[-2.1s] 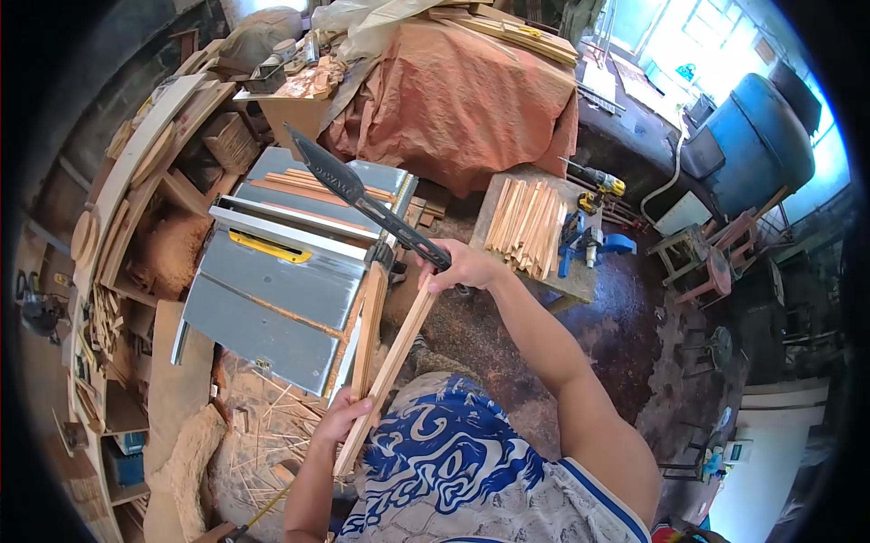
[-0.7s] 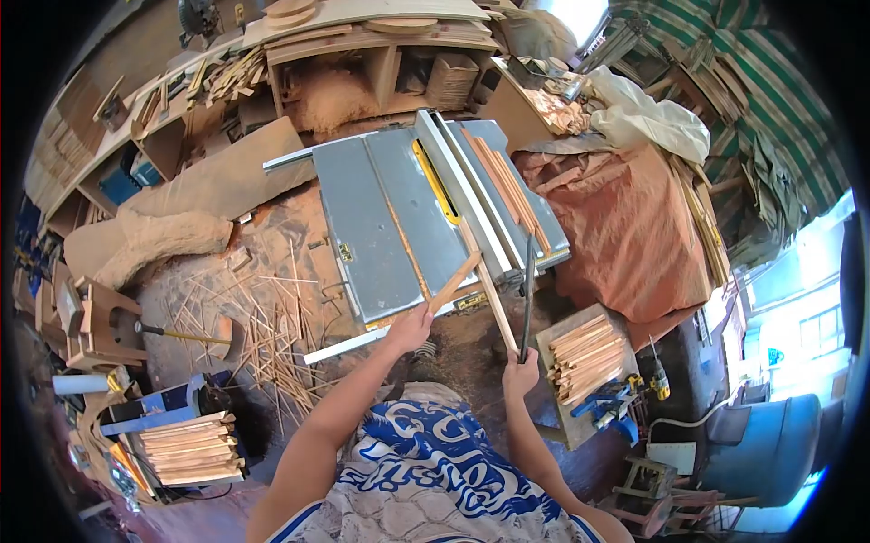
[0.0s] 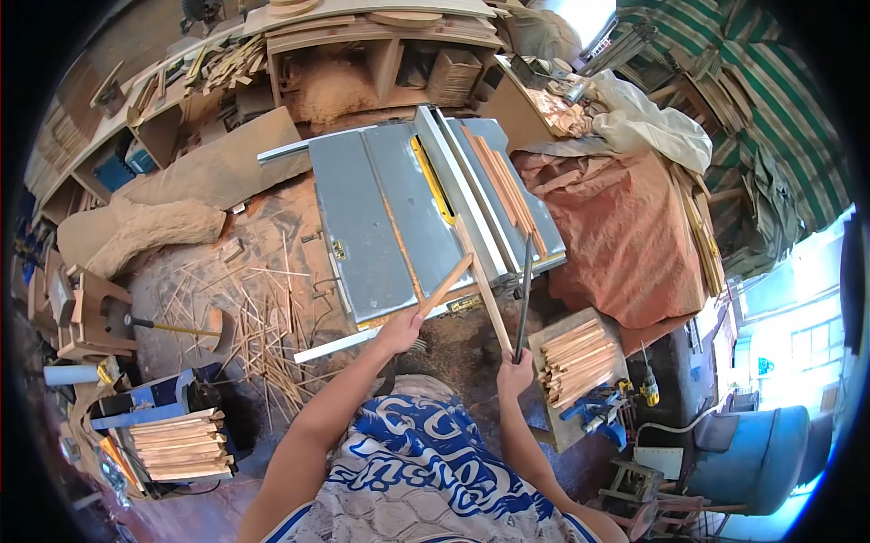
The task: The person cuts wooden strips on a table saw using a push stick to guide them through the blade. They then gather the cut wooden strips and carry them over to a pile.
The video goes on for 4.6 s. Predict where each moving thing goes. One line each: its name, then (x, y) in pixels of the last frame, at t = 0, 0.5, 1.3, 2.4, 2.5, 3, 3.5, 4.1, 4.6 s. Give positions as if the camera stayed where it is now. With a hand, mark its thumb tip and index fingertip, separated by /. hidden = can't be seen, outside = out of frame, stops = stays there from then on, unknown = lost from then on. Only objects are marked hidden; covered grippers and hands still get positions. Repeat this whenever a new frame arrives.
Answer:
black push stick: (525, 299) (524, 295) (495, 264) (510, 257) (490, 301) (497, 322) (491, 310) (480, 269) (469, 232)
wooden guide stick: (442, 289) (443, 289) (434, 258) (423, 224) (424, 223) (424, 223) (421, 213) (414, 186) (412, 175)
pale wooden strip: (484, 282) (485, 282) (472, 254) (460, 221) (457, 215) (456, 216) (453, 210) (449, 180) (440, 152)
left hand: (421, 312)/(420, 306) (422, 311)/(420, 307) (415, 276)/(414, 285) (409, 241)/(406, 247) (410, 241)/(407, 247) (409, 241)/(406, 248) (405, 233)/(404, 239) (400, 204)/(398, 211) (400, 191)/(397, 200)
right hand: (507, 347)/(519, 347) (508, 347)/(518, 345) (499, 317)/(507, 311) (507, 318)/(517, 302) (504, 359)/(510, 336) (513, 389)/(514, 354) (503, 379)/(503, 340) (494, 347)/(494, 302) (478, 306)/(479, 260)

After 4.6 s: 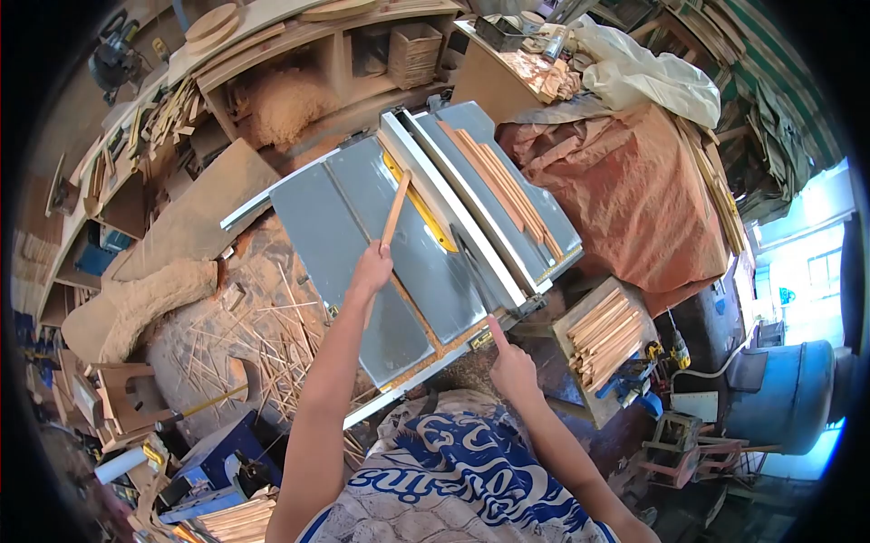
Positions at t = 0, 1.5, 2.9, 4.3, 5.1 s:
black push stick: (476, 278) (422, 195) (494, 211) (617, 277) (650, 326)
wooden guide stick: (394, 214) (293, 90) hidden (509, 270) (373, 296)
pale wooden strip: (420, 186) (323, 124) (249, 539) hidden hidden
tan wooden strip: (526, 200) (526, 200) hidden (494, 283) (491, 318)
left hand: (385, 241)/(385, 248) (314, 110)/(307, 113) (240, 528)/(240, 522) (507, 335)/(507, 325) (363, 333)/(373, 335)
right hand: (501, 361)/(494, 312) (471, 260)/(453, 216) (509, 286)/(514, 252) (541, 354)/(558, 340) (590, 376)/(603, 368)

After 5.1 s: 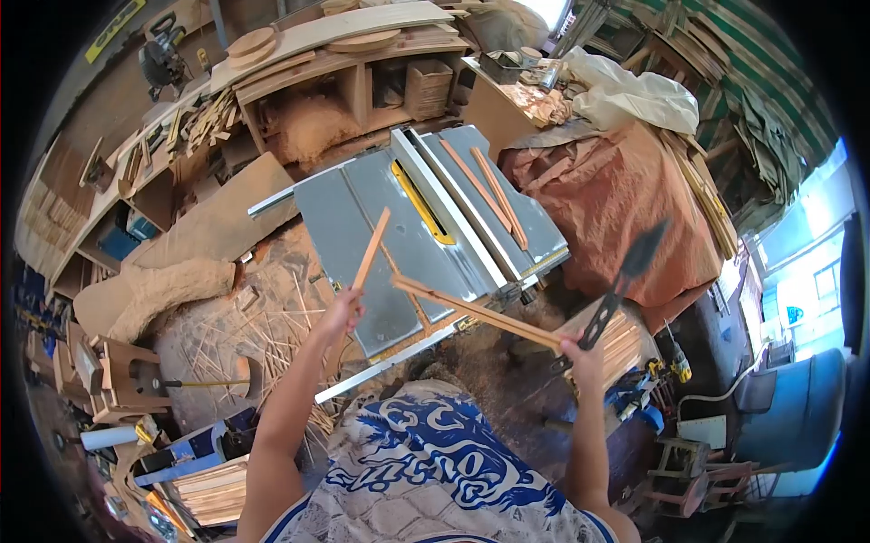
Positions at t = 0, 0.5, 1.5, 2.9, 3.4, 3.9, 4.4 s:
black push stick: (618, 288) (534, 324) (529, 303) (505, 253) (526, 254) (504, 344) (499, 331)
wooden guide stick: (368, 255) (428, 309) (438, 305) (414, 264) (415, 255) stops
tan wooden strip: (483, 315) (479, 309) (488, 294) (463, 252) (456, 246) (451, 243) (449, 239)
left hand: (356, 285)/(365, 290) (406, 338)/(406, 330) (419, 332)/(420, 331) (398, 286)/(400, 289) (401, 275)/(402, 279) stops
right hand: (563, 340)/(576, 332) (517, 361)/(522, 363) (517, 351)/(522, 348) (485, 306)/(513, 294) (503, 313)/(524, 297) (525, 406)/(525, 378) (521, 395)/(515, 363)

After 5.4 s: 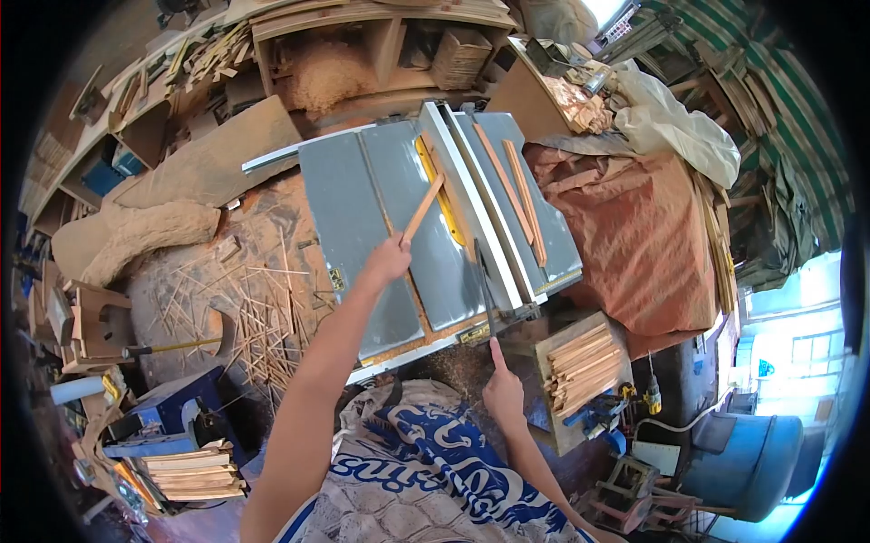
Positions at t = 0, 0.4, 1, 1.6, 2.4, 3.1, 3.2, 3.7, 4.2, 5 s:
black push stick: (487, 296) (476, 265) (463, 216) (453, 158) (335, 226) (406, 264) (492, 219) (558, 214) (593, 275) (582, 310)
wooden guide stick: (421, 212) (420, 210) (418, 190) (407, 81) (167, 351) (155, 461) (156, 471) (221, 320) (498, 230) (486, 329)
tan wooden strip: (450, 197) (437, 175) (435, 135) (412, 111) (217, 364) (198, 493) hidden hidden hidden hidden
reddish wooden strip: (526, 201) (526, 201) (526, 201) (526, 201) (526, 201) (526, 201) (526, 201) (526, 201) (505, 278) (434, 374)
left hand: (405, 236)/(403, 239) (405, 235)/(404, 239) (405, 216)/(404, 217) (421, 96)/(404, 101) (214, 366)/(207, 364) (182, 479)/(181, 476) (188, 466)/(186, 460) (256, 349)/(255, 349) (501, 272)/(493, 258) (442, 382)/(455, 382)
right hand: (496, 377)/(498, 335) (487, 348)/(486, 303) (475, 295)/(479, 248) (469, 226)/(468, 183) (362, 275)/(353, 233) (431, 330)/(429, 292) (496, 291)/(505, 263) (545, 261)/(562, 253) (523, 321)/(537, 326) (550, 394)/(560, 379)

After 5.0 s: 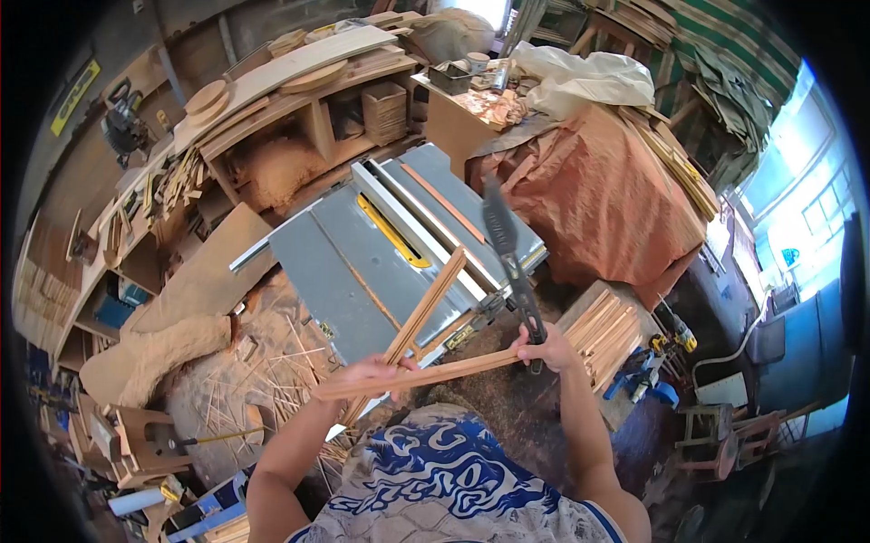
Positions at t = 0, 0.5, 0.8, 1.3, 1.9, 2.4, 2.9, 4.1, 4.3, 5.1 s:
black push stick: (514, 269) (550, 335) (515, 319) (510, 311) (491, 310) (466, 297) (473, 265) (493, 354) (491, 348) (486, 333)
wooden guide stick: (423, 312) (402, 333) (422, 327) (423, 328) (417, 321) (402, 300) (396, 289) stops
reddish wooden strip: (419, 376) (479, 326) (472, 317) (470, 314) (470, 310) (454, 291) (440, 276) (427, 265) stops
left hand: (398, 364)/(417, 366) (381, 366)/(382, 372) (406, 360)/(403, 360) (408, 355)/(408, 359) (401, 345)/(401, 355) (390, 323)/(392, 336) (387, 313)/(389, 327) stops
right hand: (517, 354)/(524, 338) (525, 371)/(528, 375) (509, 366)/(515, 368) (508, 361)/(513, 360) (507, 358)/(509, 350) (489, 339)/(492, 328) (473, 322)/(487, 307) (528, 416)/(521, 385) (525, 412)/(516, 381) (520, 400)/(509, 364)

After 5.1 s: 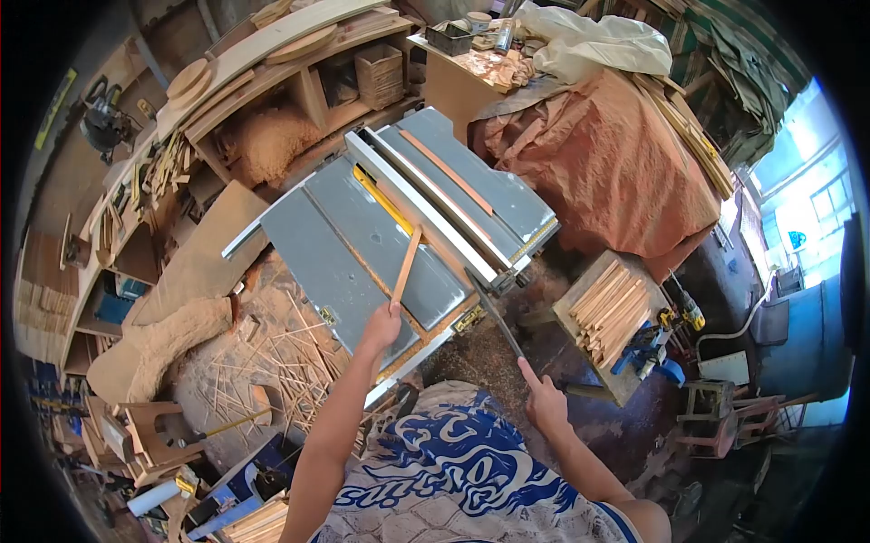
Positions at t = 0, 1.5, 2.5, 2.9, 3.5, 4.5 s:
black push stick: (499, 320) (419, 238) (388, 183) (456, 257) (360, 333) (477, 174)
wooden guide stick: (405, 271) (357, 209) (313, 122) (178, 225) outside (201, 493)
reddish wooden strip: (432, 238) (360, 167) (343, 157) (228, 242) outside hidden
left hand: (396, 299)/(393, 308) (354, 227)/(358, 242) (330, 134)/(321, 140) (210, 233)/(206, 235) outside (226, 487)/(227, 485)
right hand: (534, 392)/(524, 355) (460, 311)/(445, 269) (435, 231)/(413, 195) (499, 315)/(480, 281) (416, 375)/(399, 353) (496, 219)/(501, 207)

